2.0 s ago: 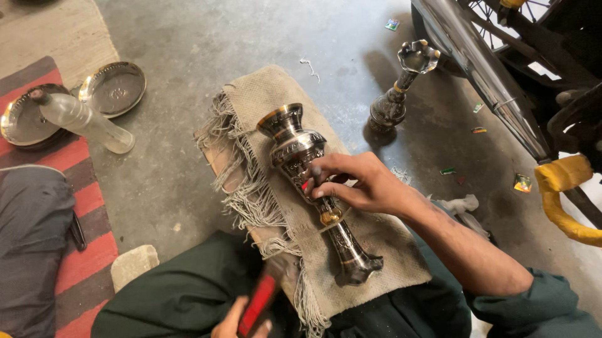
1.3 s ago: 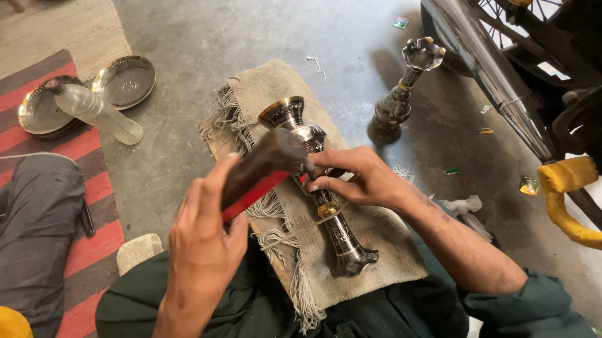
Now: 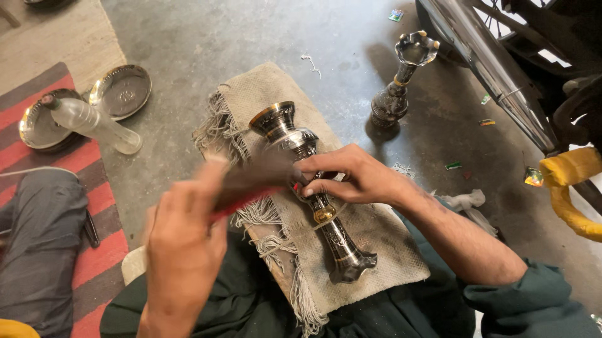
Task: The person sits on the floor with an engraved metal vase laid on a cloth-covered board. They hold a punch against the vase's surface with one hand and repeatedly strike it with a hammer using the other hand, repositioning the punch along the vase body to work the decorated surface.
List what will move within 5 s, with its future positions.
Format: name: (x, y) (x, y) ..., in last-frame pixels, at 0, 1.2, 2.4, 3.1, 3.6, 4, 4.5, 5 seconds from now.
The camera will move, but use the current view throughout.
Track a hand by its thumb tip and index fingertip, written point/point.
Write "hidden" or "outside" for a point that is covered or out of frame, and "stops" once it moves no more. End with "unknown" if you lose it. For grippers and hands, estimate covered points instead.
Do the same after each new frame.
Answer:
wooden mallet with red stripe: (230, 192) (219, 205) (237, 167) (242, 170) (245, 167) (232, 157) (234, 155) (229, 158)
small metal punch: (301, 179) (296, 167) (303, 171) (305, 173) (303, 173) (299, 167) stops
left hand: (216, 213)/(215, 161) (254, 221)/(243, 201) (221, 191)/(227, 132) (228, 188)/(226, 131) (232, 185)/(229, 130) (231, 182)/(213, 124) stops
right hand: (309, 193)/(296, 175) (305, 184)/(291, 159) (309, 184)/(300, 167) (310, 184)/(300, 167) (309, 182)/(299, 164) (309, 182)/(297, 160) stops

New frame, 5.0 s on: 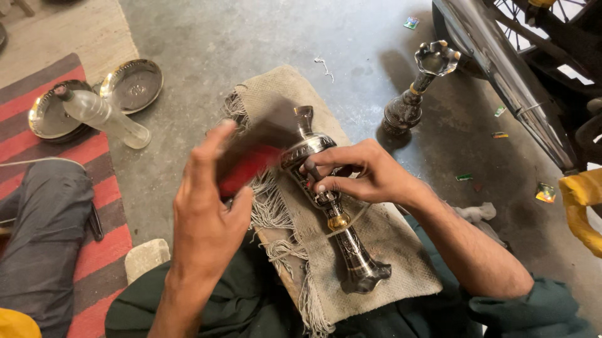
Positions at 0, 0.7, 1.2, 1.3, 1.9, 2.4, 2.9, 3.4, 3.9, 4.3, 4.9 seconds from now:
wooden mallet with red stripe: (247, 161) (253, 164) (251, 177) (247, 174) (260, 295) (269, 313) (269, 313) (260, 280) (251, 212) (249, 204) (236, 201)
small metal punch: (313, 172) (310, 173) (311, 174) (312, 175) (387, 147) (381, 152) (323, 174) (321, 180) (318, 182) (316, 181) (312, 183)
left hand: (244, 184)/(231, 125) (244, 193)/(241, 133) (229, 195)/(239, 139) (226, 191)/(232, 134) (259, 288)/(251, 253) (406, 259)/(407, 244) (359, 280)/(356, 266) (277, 298)/(258, 262) (247, 231)/(235, 175) (248, 229)/(236, 170) (238, 215)/(219, 163)
right hand: (321, 186)/(310, 165) (319, 189)/(308, 170) (318, 188)/(307, 173) (318, 187)/(308, 171) (381, 155)/(382, 137) (376, 165)/(375, 142) (330, 191)/(320, 168) (326, 195)/(317, 172) (325, 197)/(314, 178) (324, 197)/(316, 178) (321, 197)/(308, 177)

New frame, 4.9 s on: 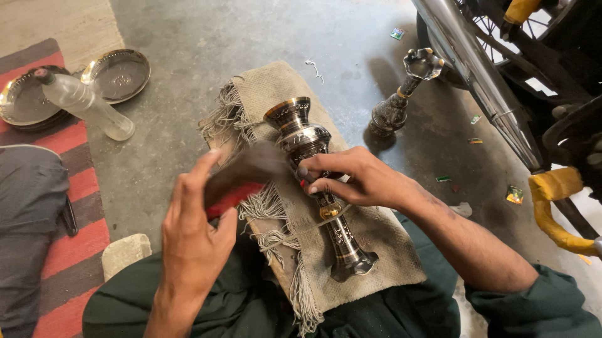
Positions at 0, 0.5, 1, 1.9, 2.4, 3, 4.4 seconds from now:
wooden mallet with red stripe: (234, 186) (218, 193) (245, 172) (259, 165) (257, 163) (254, 166) (265, 305)
small metal punch: (305, 176) (315, 165) (316, 171) (314, 177) (312, 178) (310, 177) (381, 178)
left hand: (231, 206)/(216, 150) (224, 209)/(204, 175) (232, 200)/(219, 157) (235, 182)/(250, 129) (226, 185)/(249, 129) (220, 189)/(245, 131) (384, 269)/(391, 258)
right hand: (313, 190)/(301, 171) (316, 184)/(305, 165) (317, 186)/(308, 165) (315, 187)/(310, 174) (314, 190)/(307, 178) (316, 190)/(305, 175) (370, 178)/(374, 163)

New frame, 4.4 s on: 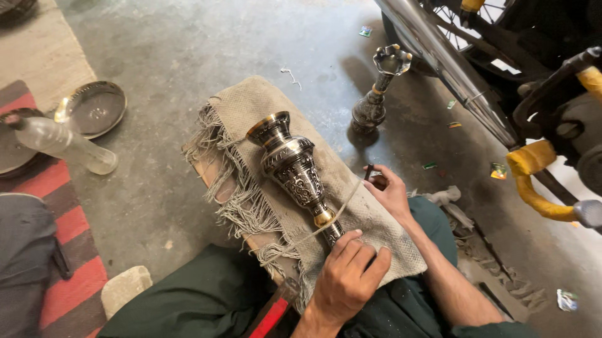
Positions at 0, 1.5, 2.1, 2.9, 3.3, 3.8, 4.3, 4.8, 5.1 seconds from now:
wooden mallet with red stripe: (271, 316) (235, 191) (225, 192) (217, 193) (222, 193) (230, 204) (240, 192) (228, 190) (235, 183)
small metal punch: (368, 174) (306, 174) (306, 177) (305, 174) (302, 175) (310, 171) (307, 174) (307, 177) (304, 173)
left hand: (382, 263)/(387, 251) (226, 215)/(211, 161) (216, 203)/(218, 157) (211, 201)/(209, 155) (212, 208)/(209, 159) (249, 231)/(230, 204) (229, 225)/(218, 173) (219, 204)/(225, 151) (222, 206)/(219, 151)
right hand: (357, 175)/(359, 160) (308, 185)/(298, 166) (308, 185)/(300, 170) (306, 186)/(294, 163) (307, 185)/(293, 163) (311, 187)/(299, 162) stops

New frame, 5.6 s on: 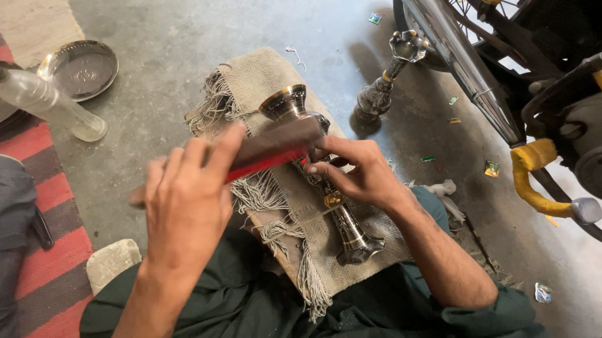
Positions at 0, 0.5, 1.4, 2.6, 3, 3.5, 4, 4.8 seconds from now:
wooden mallet with red stripe: (242, 158) (216, 167) (237, 170) (240, 225) (238, 209) (238, 184) (204, 183) (230, 180)
small metal punch: (313, 155) (323, 141) (356, 123) (296, 162) stops
left hand: (223, 177)/(234, 119) (246, 196)/(224, 152) (217, 198)/(215, 142) (255, 249)/(236, 226) (238, 236)/(211, 197) (230, 216)/(212, 164) (223, 204)/(203, 159) (224, 204)/(198, 155)
right hand: (313, 169)/(306, 146) (316, 160)/(309, 132) (345, 136)/(346, 115) (309, 180)/(293, 156) (307, 184)/(289, 161) (309, 178)/(292, 161) (309, 179)/(290, 159) (306, 177)/(288, 156)

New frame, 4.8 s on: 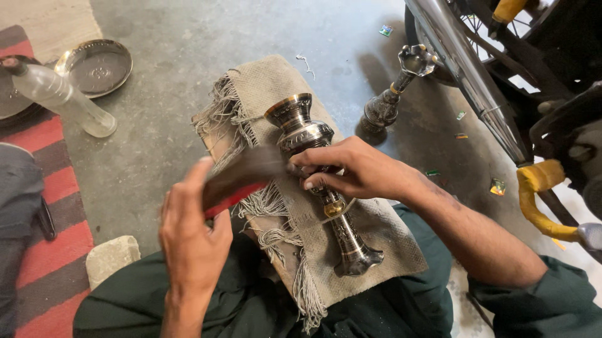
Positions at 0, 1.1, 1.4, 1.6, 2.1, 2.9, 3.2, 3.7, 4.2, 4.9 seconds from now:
wooden mallet with red stripe: (233, 185) (244, 168) (244, 163) (248, 164) (247, 158) (246, 159) (239, 170) (233, 170) (210, 194) (235, 153)
small metal punch: (295, 170) (309, 165) (308, 163) (309, 164) (306, 161) (302, 163) (306, 166) (303, 162) (310, 151) (304, 156)
left hand: (225, 208)/(203, 159) (229, 186)/(228, 129) (226, 187)/(232, 129) (231, 189)/(235, 131) (236, 185)/(229, 132) (232, 190)/(231, 135) (222, 189)/(227, 136) (214, 195)/(214, 143) (248, 216)/(235, 194) (232, 193)/(217, 134)
right hand: (309, 186)/(292, 164) (314, 179)/(307, 157) (314, 178)/(305, 153) (313, 179)/(308, 159) (312, 178)/(301, 153) (312, 179)/(304, 160) (310, 180)/(301, 163) (312, 174)/(298, 153) (314, 172)/(300, 149) (309, 175)/(299, 146)

